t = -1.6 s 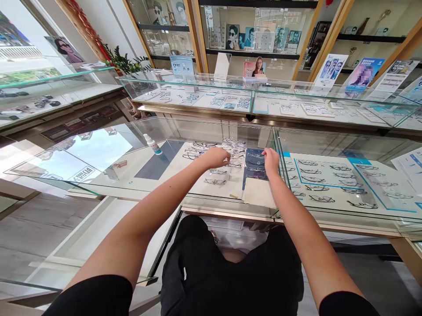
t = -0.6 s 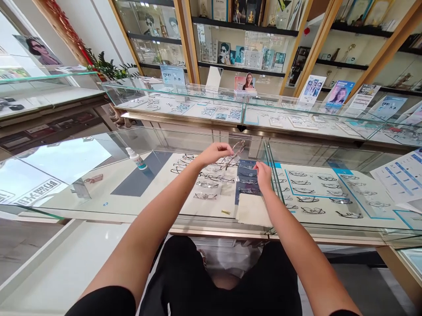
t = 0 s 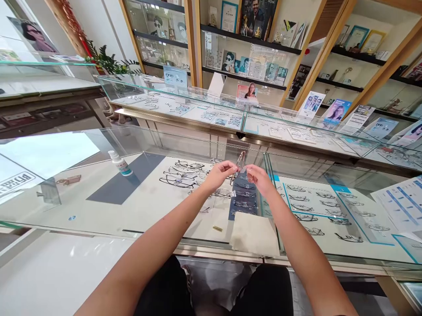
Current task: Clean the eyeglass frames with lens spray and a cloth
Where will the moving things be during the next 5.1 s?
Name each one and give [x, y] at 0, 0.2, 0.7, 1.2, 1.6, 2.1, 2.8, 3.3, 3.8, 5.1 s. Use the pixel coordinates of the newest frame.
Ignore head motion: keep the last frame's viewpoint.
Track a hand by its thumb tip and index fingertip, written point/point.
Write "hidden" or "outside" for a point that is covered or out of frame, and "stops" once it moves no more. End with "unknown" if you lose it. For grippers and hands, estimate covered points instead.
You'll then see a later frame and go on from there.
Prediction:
thin metal-framed eyeglasses: [238, 167] [239, 171] [242, 170] [229, 162] [225, 156] [234, 163] [233, 162] [225, 152] [222, 150] [220, 148]
cream cleaning cloth: [255, 234] [255, 234] [255, 234] [255, 234] [255, 234] [255, 234] [255, 234] [248, 229] [255, 231] [257, 218]
left hand: [239, 168]/[236, 171] [242, 171]/[238, 174] [243, 173]/[240, 175] [231, 161]/[228, 163] [229, 159]/[226, 161] [235, 165]/[235, 166] [232, 165]/[234, 166] [224, 157]/[225, 159] [219, 155]/[221, 156] [217, 155]/[218, 156]
right hand: [247, 169]/[243, 170] [245, 172]/[245, 172] [248, 169]/[248, 172] [256, 167]/[257, 170] [256, 167]/[256, 173] [241, 180]/[236, 167] [252, 173]/[258, 155] [248, 237]/[253, 231] [268, 250]/[264, 251] [267, 199]/[265, 198]

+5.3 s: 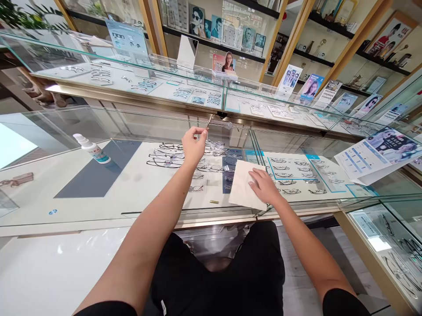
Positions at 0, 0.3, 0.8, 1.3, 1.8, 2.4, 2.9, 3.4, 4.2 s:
thin metal-framed eyeglasses: [208, 125] [215, 133] [219, 171] [227, 184] [248, 201] [242, 208] [246, 210] [235, 210] [199, 217]
small white spray bottle: [92, 149] [92, 149] [92, 149] [92, 149] [91, 151] [85, 171] [83, 187] [126, 202] [167, 212]
left hand: [205, 131]/[206, 133] [216, 136]/[216, 139] [219, 170]/[218, 170] [129, 152]/[110, 144] [105, 150]/[93, 146] [114, 160]/[101, 170] [73, 160]/[98, 187] [122, 166]/[142, 199] [186, 189]/[181, 208]
right hand: [251, 180]/[249, 172] [249, 172]/[245, 166] [215, 174]/[210, 168] [223, 190]/[219, 188] [246, 206]/[239, 204] [241, 212]/[233, 211] [247, 214]/[237, 214] [234, 211]/[224, 216] [197, 217]/[188, 228]

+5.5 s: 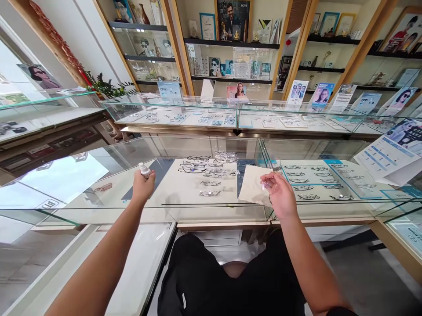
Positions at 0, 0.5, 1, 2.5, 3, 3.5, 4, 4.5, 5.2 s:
thin metal-framed eyeglasses: [271, 179] [288, 179] [290, 185] [285, 194] [291, 193] [283, 192] [277, 193] [264, 188] [246, 198]
cream cleaning cloth: [255, 185] [255, 185] [255, 185] [262, 188] [260, 190] [259, 193] [254, 192] [239, 186] [235, 197]
left hand: [155, 174]/[151, 172] [147, 174]/[127, 174] [251, 198]/[253, 210] [258, 198]/[260, 201] [256, 188]/[251, 185] [256, 189]/[248, 186] [253, 182]/[253, 172] [242, 174]/[244, 177] [244, 179]/[239, 177]
right hand: [274, 175]/[268, 178] [295, 178]/[289, 179] [299, 181]/[293, 183] [296, 186]/[291, 188] [300, 189]/[295, 190] [291, 189]/[285, 191] [276, 187]/[270, 191] [264, 184]/[258, 191] [244, 194]/[239, 204]

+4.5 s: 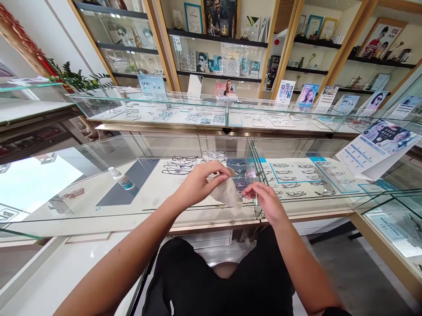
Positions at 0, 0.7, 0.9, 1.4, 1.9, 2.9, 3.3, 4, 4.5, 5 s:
thin metal-framed eyeglasses: [252, 190] [234, 200] [232, 201] [223, 179] [216, 149] [215, 152] [214, 153] [217, 154] [219, 151] [219, 151]
cream cleaning cloth: [226, 189] [222, 201] [225, 195] [229, 167] [220, 140] [216, 145] stops
left hand: [228, 176]/[231, 179] [231, 181]/[226, 179] [232, 182]/[215, 193] [223, 165]/[219, 181] [214, 139]/[214, 147] [211, 139]/[214, 149] [214, 141]/[215, 147] [217, 145]/[216, 146] [216, 146]/[219, 143] [216, 146]/[219, 147]
right hand: [252, 185]/[246, 193] [232, 197]/[227, 207] [231, 195]/[226, 205] [222, 177]/[217, 185] [216, 147]/[212, 152] [215, 151]/[213, 157] [214, 151]/[213, 157] [215, 152]/[215, 158] [219, 149]/[218, 154] [219, 149]/[218, 154]

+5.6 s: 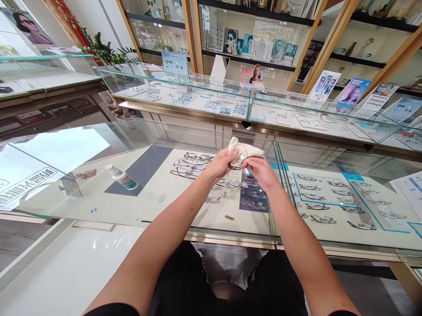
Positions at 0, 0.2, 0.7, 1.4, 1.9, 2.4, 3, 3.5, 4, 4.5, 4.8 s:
thin metal-framed eyeglasses: [244, 164] [243, 166] [243, 164] [239, 165] [256, 151] [251, 150] [253, 150] stops
cream cleaning cloth: [243, 152] [241, 152] [242, 151] [239, 149] [239, 152] [248, 164] [249, 164] [251, 165] [252, 167] [248, 168] [250, 165]
left hand: [242, 153]/[242, 155] [247, 156]/[243, 154] [245, 158]/[243, 154] [243, 149]/[241, 155] [237, 143]/[243, 149] [250, 156]/[252, 166] [256, 163]/[255, 161] [250, 157]/[251, 161] [250, 157]/[249, 165] [250, 155]/[246, 165] [257, 163]/[255, 160]
right hand: [245, 160]/[242, 166] [244, 161]/[241, 167] [245, 160]/[242, 167] [241, 163]/[237, 169] [257, 152]/[251, 154] [254, 153]/[247, 152] [252, 153]/[246, 151] [255, 152]/[251, 151] [255, 153]/[254, 155] [253, 153]/[252, 155] [256, 151]/[254, 154]

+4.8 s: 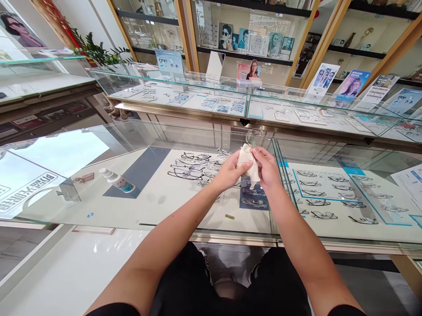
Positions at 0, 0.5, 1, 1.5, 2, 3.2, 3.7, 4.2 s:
thin metal-framed eyeglasses: [252, 148] [253, 147] [252, 148] [250, 148] [248, 149] [265, 143] [253, 151] [244, 160]
cream cleaning cloth: [248, 164] [251, 164] [251, 165] [250, 167] [243, 167] [224, 155] [221, 145] hidden
left hand: [254, 161]/[253, 159] [253, 163]/[251, 162] [251, 164]/[248, 165] [248, 155]/[246, 165] [245, 153]/[242, 166] [228, 140]/[227, 153] [224, 138]/[227, 146] [243, 164]/[238, 134]
right hand: [254, 150]/[251, 153] [254, 150]/[252, 154] [254, 150]/[253, 154] [252, 152]/[251, 155] [248, 153]/[247, 156] [269, 145]/[267, 150] [259, 153]/[257, 158] [254, 162]/[253, 167]

